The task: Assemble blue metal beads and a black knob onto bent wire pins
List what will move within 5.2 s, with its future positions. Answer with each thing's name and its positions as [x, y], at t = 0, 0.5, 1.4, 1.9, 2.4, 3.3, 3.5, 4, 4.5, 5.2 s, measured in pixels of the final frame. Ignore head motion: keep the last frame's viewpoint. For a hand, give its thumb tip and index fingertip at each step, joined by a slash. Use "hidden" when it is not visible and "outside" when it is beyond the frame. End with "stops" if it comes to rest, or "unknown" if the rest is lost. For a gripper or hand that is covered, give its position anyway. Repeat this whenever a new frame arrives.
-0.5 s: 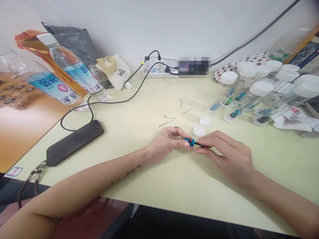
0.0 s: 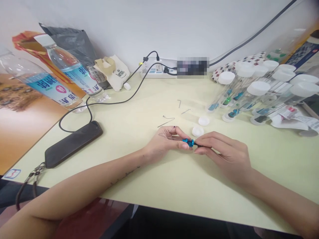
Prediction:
blue metal bead with bent wire pins: [189, 143] [189, 141] [187, 137] [188, 140] [187, 138] [185, 135] [185, 131] [184, 132] [186, 136] [186, 139]
black knob with stem: [197, 145] [198, 143] [197, 138] [197, 139] [195, 138] [189, 142] [193, 140] [199, 131] [195, 139] hidden
left hand: [190, 148]/[186, 142] [190, 149]/[187, 141] [189, 142]/[185, 137] [190, 146]/[186, 139] [190, 144]/[186, 137] [190, 139]/[184, 136] [187, 135]/[183, 132] [183, 133]/[181, 132] [187, 139]/[185, 136] [188, 141]/[185, 138]
right hand: [199, 149]/[197, 148] [198, 147]/[197, 144] [200, 144]/[197, 136] [198, 142]/[198, 138] [197, 142]/[196, 140] [192, 145]/[188, 142] [197, 137]/[193, 139] [201, 135]/[196, 128] [198, 143]/[193, 139] [198, 142]/[193, 143]

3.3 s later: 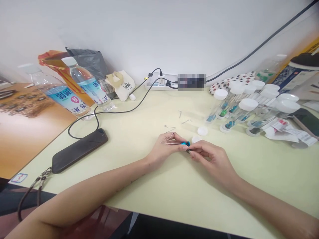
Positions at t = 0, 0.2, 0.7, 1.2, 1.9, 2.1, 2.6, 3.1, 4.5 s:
black knob with stem: [189, 151] [193, 149] [198, 141] [195, 148] hidden hidden hidden [193, 148] [194, 149]
left hand: [189, 148]/[184, 145] [187, 144]/[184, 141] [184, 142]/[182, 141] [187, 148]/[185, 145] [188, 149]/[186, 147] [187, 149]/[185, 147] [186, 149]/[183, 146] [187, 152]/[182, 146] [188, 154]/[187, 148]
right hand: [192, 153]/[188, 151] [196, 146]/[192, 148] [200, 144]/[195, 138] [197, 151]/[193, 148] [198, 151]/[193, 152] [197, 152]/[191, 151] [198, 154]/[191, 151] [195, 152]/[190, 148] [195, 149]/[189, 148]

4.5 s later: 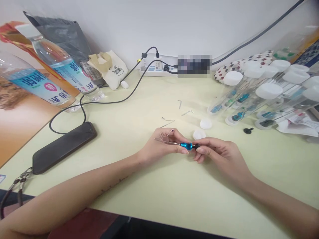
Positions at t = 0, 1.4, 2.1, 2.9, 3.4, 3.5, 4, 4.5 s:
blue metal bead with bent wire pins: [187, 146] [187, 144] [188, 147] [184, 140] [185, 142] [186, 143] stops
left hand: [189, 153]/[187, 146] [188, 150]/[185, 143] [188, 154]/[187, 146] [184, 142]/[182, 139] [187, 145]/[183, 141] [187, 148]/[184, 142] stops
right hand: [197, 147]/[190, 145] [196, 152]/[197, 145] [200, 146]/[196, 159] [205, 144]/[196, 140] [196, 153]/[194, 146] [197, 152]/[195, 148] [199, 152]/[196, 159] [198, 153]/[195, 149]

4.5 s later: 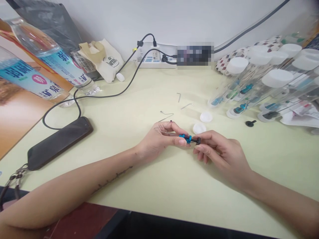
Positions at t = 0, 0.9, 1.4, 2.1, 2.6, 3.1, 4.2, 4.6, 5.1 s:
left hand: [187, 143]/[183, 137] [186, 140]/[183, 135] [187, 142]/[184, 136] [185, 137]/[181, 133] stops
right hand: [198, 147]/[195, 143] [200, 147]/[197, 136] [199, 146]/[197, 141] [202, 149]/[206, 145] [202, 154]/[205, 152] [201, 156]/[207, 156] [201, 159]/[207, 160] [203, 161]/[211, 164] [201, 161]/[208, 160]

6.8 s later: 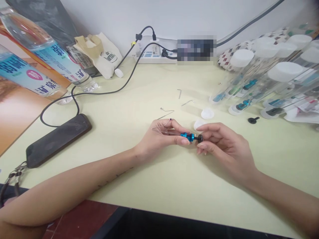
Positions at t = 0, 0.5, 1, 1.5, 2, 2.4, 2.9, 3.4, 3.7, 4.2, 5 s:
left hand: [190, 143]/[186, 136] [190, 144]/[187, 136] [190, 144]/[187, 136] [189, 143]/[186, 136] [187, 137]/[183, 131] [187, 139]/[185, 132] [190, 145]/[187, 137] [191, 149]/[188, 139] [192, 148]/[189, 140] [190, 143]/[187, 135] [191, 140]/[186, 132]
right hand: [199, 144]/[198, 134] [200, 142]/[200, 132] [206, 141]/[201, 135] [211, 136]/[199, 144] [221, 144]/[195, 148] [226, 138]/[197, 133] [205, 139]/[201, 154] [198, 143]/[199, 147] [205, 136]/[200, 146] [195, 144]/[197, 141] [197, 139]/[197, 138]

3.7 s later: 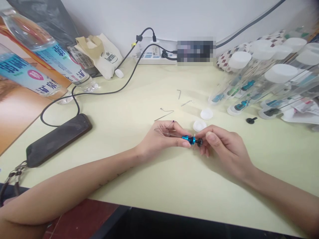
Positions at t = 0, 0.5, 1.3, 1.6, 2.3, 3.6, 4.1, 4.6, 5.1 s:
blue metal bead with bent wire pins: [189, 139] [188, 136] [188, 132] [189, 133] [191, 134] [186, 130] [189, 131] stops
black knob with stem: [199, 142] [198, 137] [196, 133] [197, 133] [200, 135] [194, 131] [197, 132] stops
left hand: [191, 148]/[188, 139] [190, 143]/[186, 135] [191, 139]/[186, 132] [191, 141]/[187, 131] [192, 140]/[188, 132] [189, 136]/[186, 128] stops
right hand: [205, 135]/[200, 145] [195, 143]/[197, 141] [197, 138]/[197, 138] [197, 139]/[197, 137] [195, 140]/[198, 134] [199, 135]/[197, 130] [197, 138]/[195, 131] [199, 139]/[198, 133] [196, 140]/[197, 133]

